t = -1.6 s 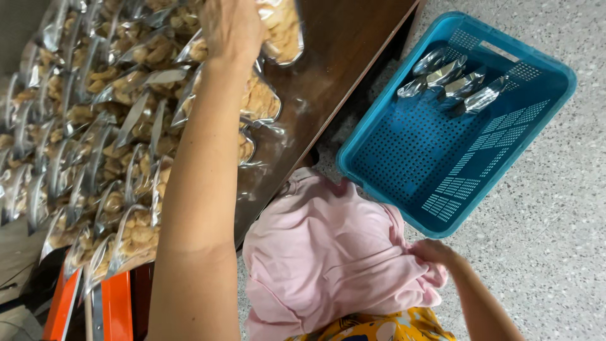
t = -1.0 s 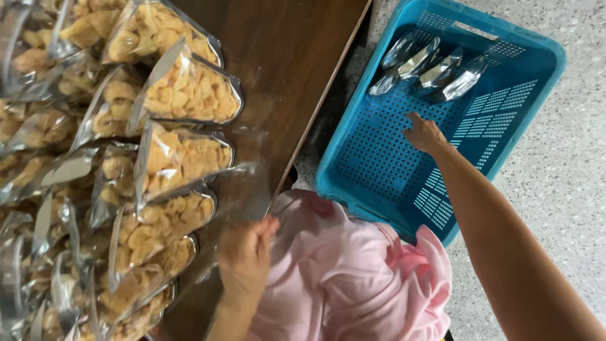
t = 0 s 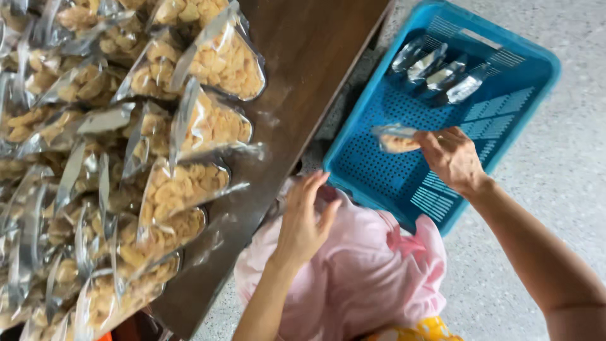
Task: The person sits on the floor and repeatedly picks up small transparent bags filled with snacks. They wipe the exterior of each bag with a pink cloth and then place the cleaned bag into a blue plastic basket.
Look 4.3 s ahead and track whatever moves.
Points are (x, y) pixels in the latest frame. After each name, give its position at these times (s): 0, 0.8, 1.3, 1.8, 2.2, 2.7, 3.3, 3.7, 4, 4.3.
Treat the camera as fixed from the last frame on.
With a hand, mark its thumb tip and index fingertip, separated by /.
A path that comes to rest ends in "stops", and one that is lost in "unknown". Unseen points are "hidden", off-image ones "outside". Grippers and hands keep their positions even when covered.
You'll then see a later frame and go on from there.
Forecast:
pink cloth: (355, 275) (344, 256) (419, 242) (367, 219) (361, 278) (357, 227) (376, 252) (352, 224) (362, 205) (383, 241)
clear and silver snack bag: (398, 140) (347, 316) (340, 301) (322, 319) (348, 321) (321, 320) (350, 306) outside outside outside
left hand: (337, 203)/(326, 177) (277, 295)/(284, 279) (285, 282)/(297, 270) (319, 283)/(322, 273) (319, 284)/(318, 273) (323, 289)/(326, 285) (313, 287)/(314, 285) (324, 314)/(321, 308) (317, 309)/(322, 304) (323, 316)/(329, 317)
right hand: (425, 143)/(419, 138) (401, 206)/(413, 198) (555, 201)/(503, 193) (353, 300)/(351, 277) (399, 208)/(388, 200) (351, 321)/(363, 311) (515, 207)/(498, 223) (338, 336)/(331, 305) (352, 225)/(348, 216) (391, 216)/(370, 208)

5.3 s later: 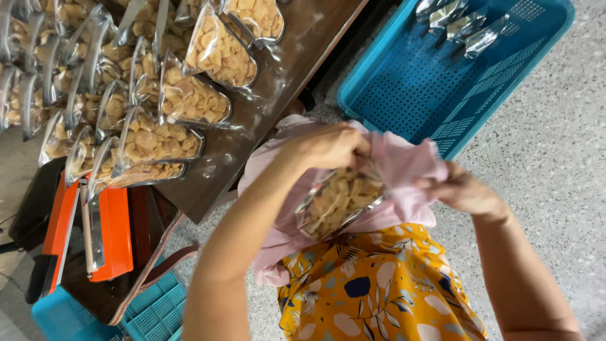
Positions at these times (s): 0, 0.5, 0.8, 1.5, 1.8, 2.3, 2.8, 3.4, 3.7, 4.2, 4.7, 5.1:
pink cloth: (393, 180) (384, 203) (381, 209) (386, 211) (387, 199) (405, 196) (371, 213) (371, 217) (373, 217) (366, 219) (342, 201) (342, 201)
clear and silver snack bag: (339, 199) (337, 192) (341, 189) (343, 191) (343, 188) (350, 190) (346, 192) (345, 195) (348, 195) (335, 196) (337, 128) outside
left hand: (359, 168)/(362, 165) (351, 149)/(352, 145) (353, 143)/(352, 140) (356, 147)/(359, 142) (351, 144)/(352, 140) (388, 154)/(366, 137) (374, 159)/(369, 133) (355, 150)/(357, 144) (362, 147)/(361, 143) (365, 164)/(364, 157) (304, 114)/(322, 98) outside
right hand: (412, 185)/(407, 183) (386, 180)/(399, 185) (388, 180)/(400, 187) (387, 174)/(398, 176) (381, 170)/(387, 168) (450, 178)/(446, 172) (383, 173)/(395, 159) (373, 160)/(378, 150) (369, 158)/(371, 153) (391, 199)/(391, 180) (393, 202)/(396, 199) (424, 179)/(422, 178)

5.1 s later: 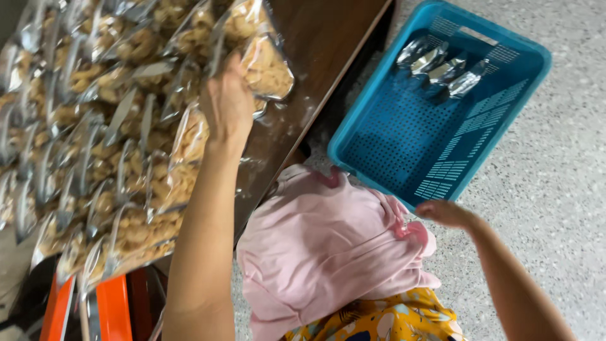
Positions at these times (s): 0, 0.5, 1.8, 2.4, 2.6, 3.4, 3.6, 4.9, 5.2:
pink cloth: (327, 246) (327, 246) (327, 246) (336, 242) (377, 220) (361, 223) (332, 213) (353, 231) (344, 215)
clear and silver snack bag: (468, 81) (468, 81) (385, 168) (288, 218) (296, 220) (313, 221) (299, 253) (326, 194) (318, 259)
left hand: (237, 73)/(239, 54) (287, 151)/(286, 142) (376, 173)/(383, 144) (238, 234)/(247, 224) (250, 238)/(258, 227) (290, 240)/(290, 230) (300, 252)/(298, 239) (297, 247)/(291, 245) (314, 271)/(313, 263)
right hand: (416, 214)/(415, 211) (428, 106)/(440, 92) (406, 177)/(404, 169) (410, 169)/(397, 183) (460, 160)/(427, 167) (375, 280)/(363, 254) (307, 254)/(311, 236) (445, 176)/(421, 159) (370, 271)/(370, 261)

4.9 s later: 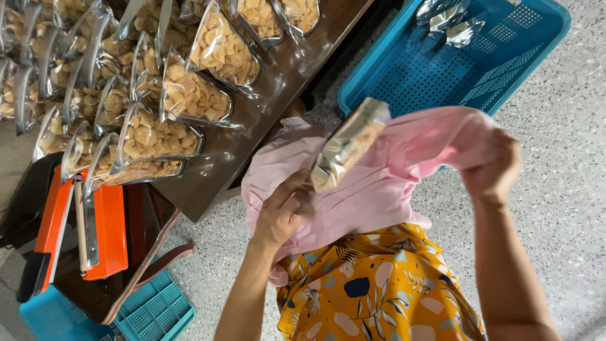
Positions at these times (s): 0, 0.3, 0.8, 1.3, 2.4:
pink cloth: (369, 185) (357, 175) (319, 160) (382, 181) (376, 184)
clear and silver snack bag: (347, 147) (329, 211) (342, 198) (340, 209) (340, 203)
left hand: (309, 196)/(303, 194) (322, 222)/(323, 214) (320, 218)/(323, 216) (358, 176)/(376, 171) (354, 161)/(355, 157)
right hand: (473, 139)/(450, 122) (378, 228)/(379, 220) (383, 153)/(378, 149) (399, 203)/(394, 189) (381, 185)/(384, 179)

